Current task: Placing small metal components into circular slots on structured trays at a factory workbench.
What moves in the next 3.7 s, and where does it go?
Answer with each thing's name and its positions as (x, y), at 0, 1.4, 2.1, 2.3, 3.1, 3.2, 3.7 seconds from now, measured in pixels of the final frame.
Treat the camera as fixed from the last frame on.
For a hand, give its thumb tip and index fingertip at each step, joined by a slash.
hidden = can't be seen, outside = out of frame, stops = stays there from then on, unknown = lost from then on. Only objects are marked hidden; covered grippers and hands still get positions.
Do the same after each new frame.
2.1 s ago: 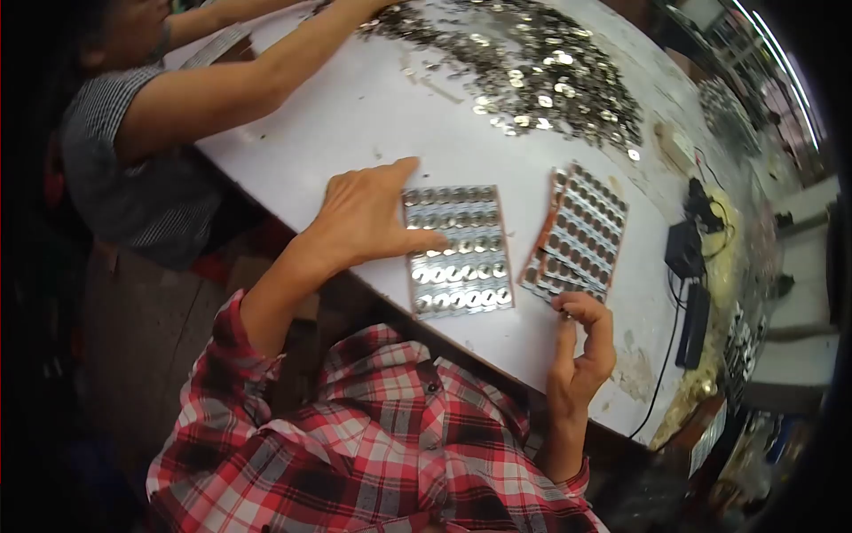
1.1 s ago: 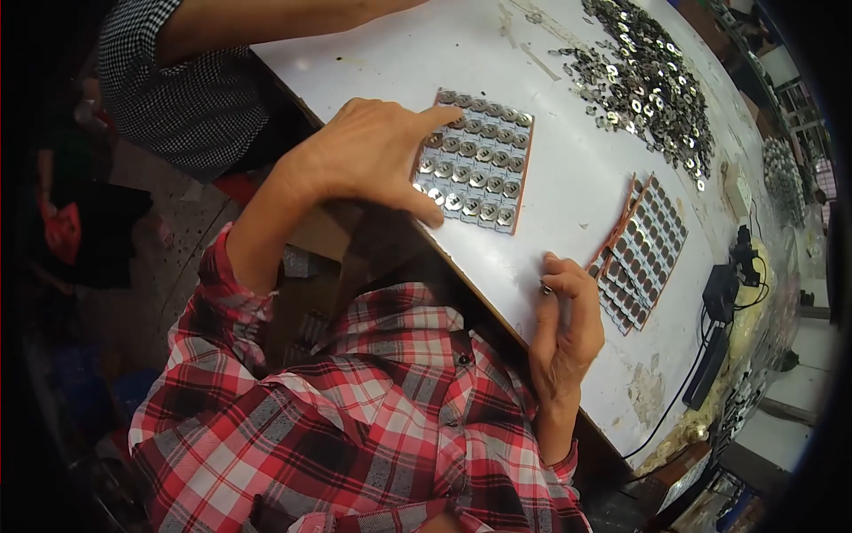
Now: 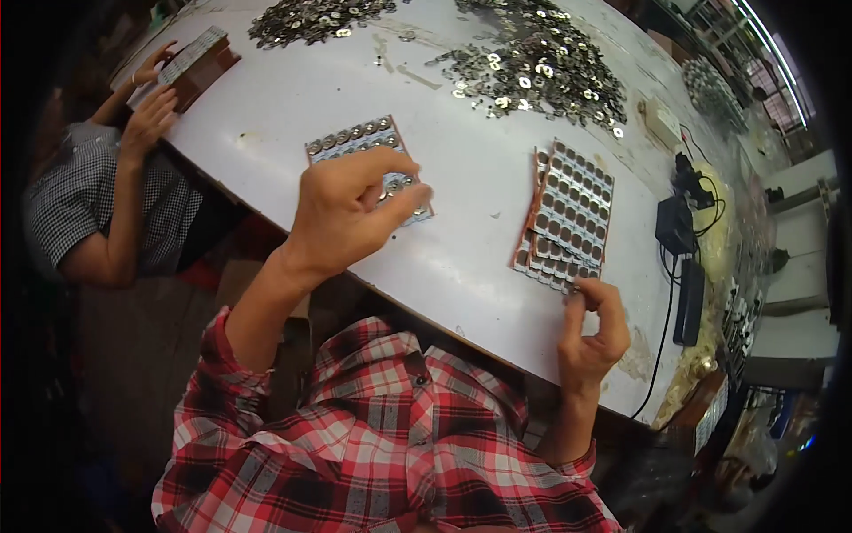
tray with dark circular slots: (574, 203) (574, 203) (574, 203) (574, 203) (504, 211) (503, 208) (504, 217)
stack of trays with dark circular slots: (559, 249) (559, 249) (559, 249) (559, 249) (503, 279) (504, 280) (594, 343)
small round metal clip: (574, 290) hidden (584, 278) (588, 276) (575, 221) (568, 209) (562, 214)
left hand: (418, 203)/(407, 176) (436, 36)/(428, 30) (497, 54)/(486, 49) (476, 56)/(471, 46) (467, 237)/(456, 185) (453, 229)/(435, 186) (480, 264)/(459, 228)
right hand: (581, 293)/(582, 282) (567, 301)/(564, 293) (592, 283)/(592, 273) (601, 281)/(600, 273) (579, 225)/(576, 219) (573, 211)/(571, 206) (564, 212)/(562, 218)

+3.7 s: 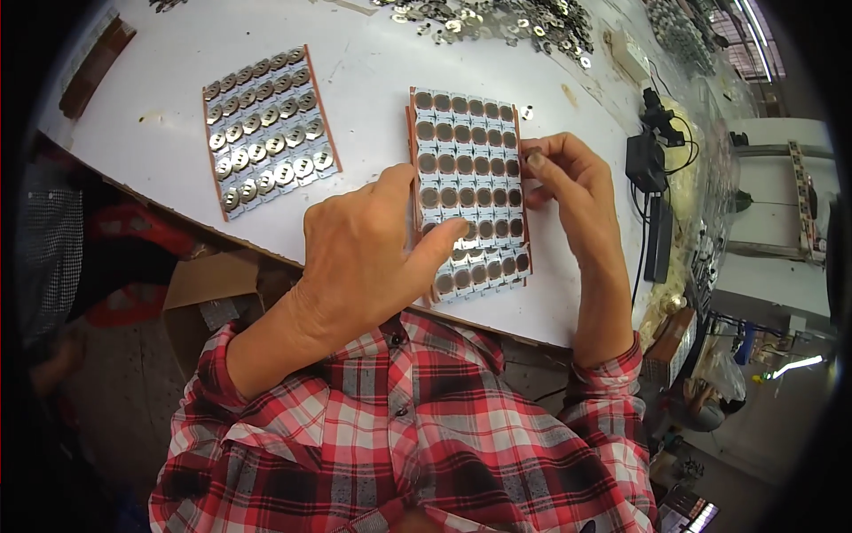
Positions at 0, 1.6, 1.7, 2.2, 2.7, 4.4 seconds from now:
tray with dark circular slots: (469, 168) (623, 197) (615, 201) (466, 166) (472, 169) (456, 187)
small round metal clip: (531, 155) hidden hidden hidden hidden (525, 192)
left hand: (445, 227)/(413, 185) (609, 278)/(594, 231) (598, 279)/(582, 214) (317, 233)/(297, 211) unknown
right hand: (534, 153)/(530, 158) (660, 208)/(662, 198) (653, 205)/(654, 197) (520, 172)/(519, 177) (514, 176)/(516, 174) (527, 201)/(527, 194)

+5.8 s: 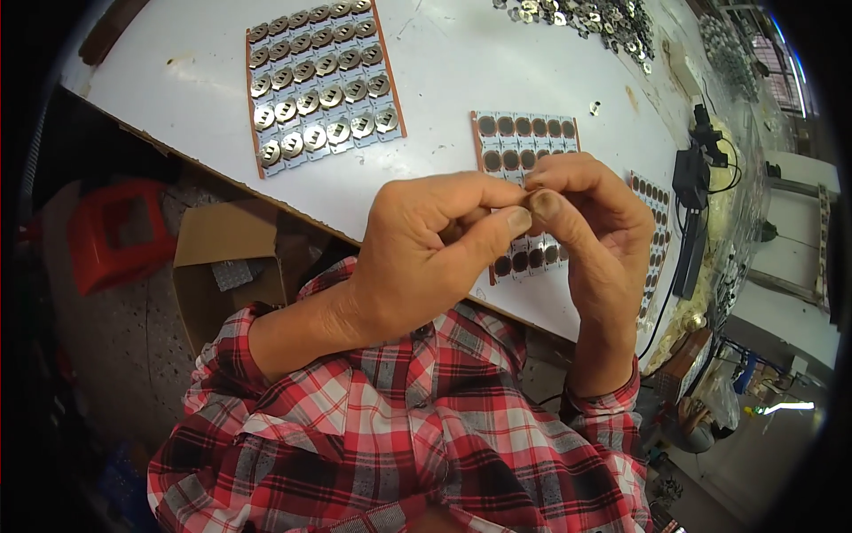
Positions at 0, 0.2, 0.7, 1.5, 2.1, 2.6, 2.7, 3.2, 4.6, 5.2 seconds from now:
tray with dark circular slots: (530, 193) (530, 193) (533, 219) (533, 210) (532, 212) (523, 204) (528, 207) (532, 213) stops
small round metal clip: (530, 199) (581, 158) (498, 152) (476, 144) (476, 152) stops
small round metal clip: (595, 108) (595, 108) (595, 108) (595, 108) (595, 108) (595, 108) (595, 108) (595, 111) (513, 154) (507, 150)
left hand: (517, 220)/(520, 214) (507, 241)/(510, 175) (494, 311)/(505, 214) (504, 307)/(500, 233) (520, 294)/(504, 232) (507, 301)/(511, 206) (504, 303)/(509, 203) (523, 309)/(510, 206) (513, 311)/(508, 211) (508, 311)/(510, 210)
right hand: (539, 196)/(535, 177) (589, 154)/(576, 153) (524, 156)/(509, 144) (506, 149)/(506, 142) (545, 154)/(545, 135) (627, 202)/(627, 176) (630, 206)/(631, 177) (604, 114)/(602, 106) (532, 156)/(506, 112) (518, 157)/(512, 91)

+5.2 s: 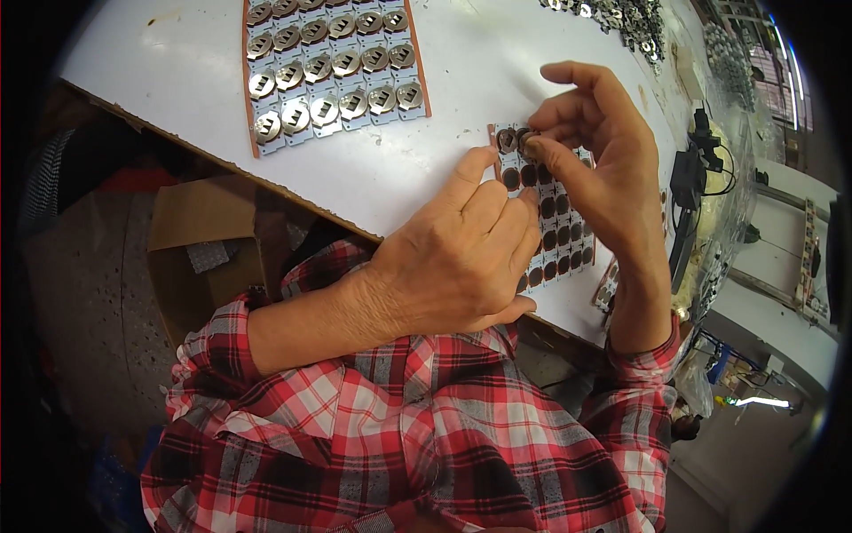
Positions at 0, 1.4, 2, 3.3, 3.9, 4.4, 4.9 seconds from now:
tray with dark circular slots: (545, 207) (533, 181) (523, 205) stops
small round metal clip: (527, 139) (490, 146) stops
small round metal clip: hidden (599, 121) (599, 121) (519, 142) (513, 145) stops
left hand: (513, 303)/(524, 201) (522, 256)/(505, 205) (525, 256)/(494, 212) (508, 314)/(500, 233) (513, 311)/(504, 225) (517, 309)/(498, 229) (543, 323)/(500, 218)
right hand: (535, 147)/(536, 78) (638, 60)/(634, 51) (622, 170)/(621, 158) (524, 145)/(526, 131) (525, 145)/(527, 130) (523, 151)/(516, 134) (605, 135)/(603, 112)

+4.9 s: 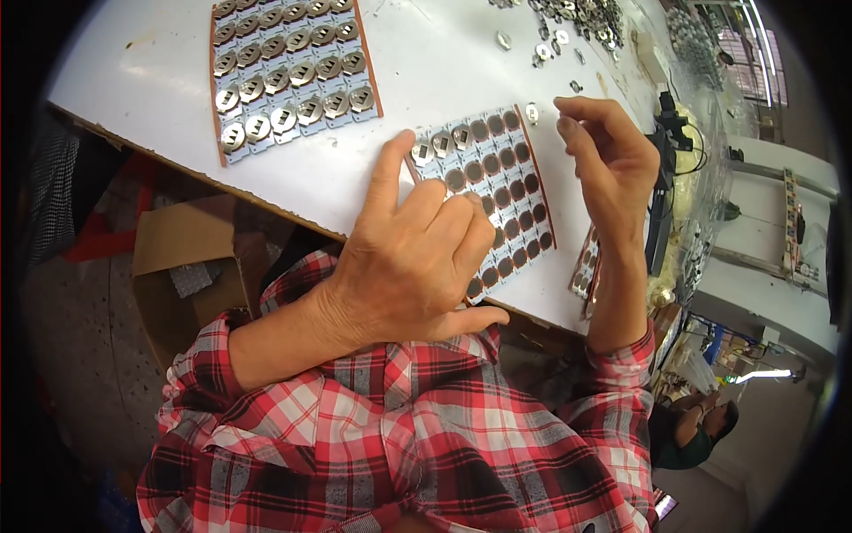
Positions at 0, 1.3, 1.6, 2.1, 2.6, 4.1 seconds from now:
small round metal clip: (531, 115) (491, 128) (486, 130) (480, 130) stops
small round metal clip: (503, 40) (503, 40) (503, 40) (503, 40) (511, 49) (499, 119)
left hand: (518, 311)/(464, 209) (505, 295)/(468, 210) (506, 303)/(469, 214) (496, 296)/(467, 216) (488, 292)/(467, 231) (516, 289)/(481, 186)
right hand: (564, 121)/(560, 98) (505, 130)/(491, 122) (498, 130)/(490, 122) (498, 138)/(487, 121) (524, 52)/(521, 47) (507, 123)/(501, 109)

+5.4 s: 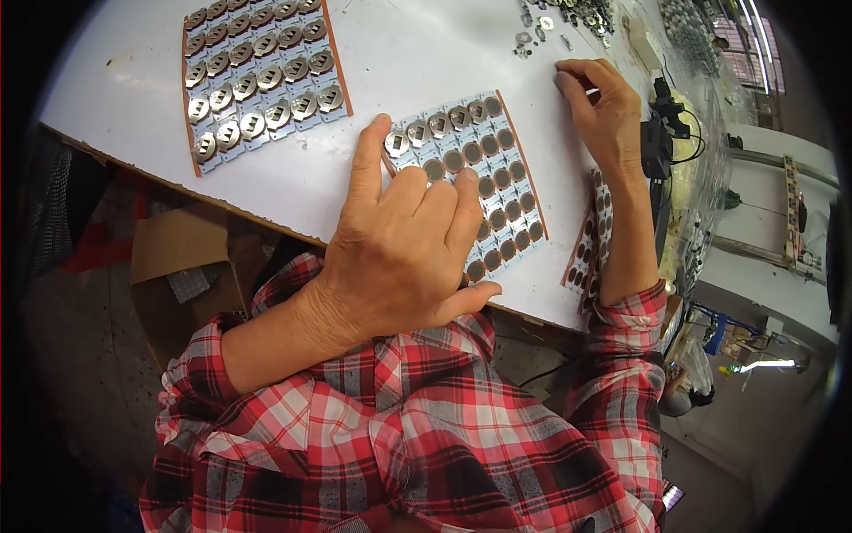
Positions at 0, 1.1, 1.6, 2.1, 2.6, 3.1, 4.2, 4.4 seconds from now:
tray filled with shiny metal clips: (264, 77) (264, 77) (264, 77) (264, 77) (264, 77) (264, 77) (255, 54) (276, 41)
tray with dark circular slots: hidden (464, 188) (470, 191) (470, 191) (467, 191) (472, 186) (461, 167) (461, 167)
small round metal clip: (559, 72) (514, 111) (495, 106) (491, 107) (489, 107) (477, 84) stops
small round metal clip: (522, 51) (522, 51) (522, 51) (522, 51) (522, 51) (527, 54) (510, 97) hidden
right hand: (565, 75)/(562, 66) (527, 112)/(519, 104) (510, 99)/(496, 87) (499, 112)/(494, 97) (498, 113)/(491, 98) (534, 54)/(530, 40) (524, 98)/(528, 91) (524, 98)/(533, 94)

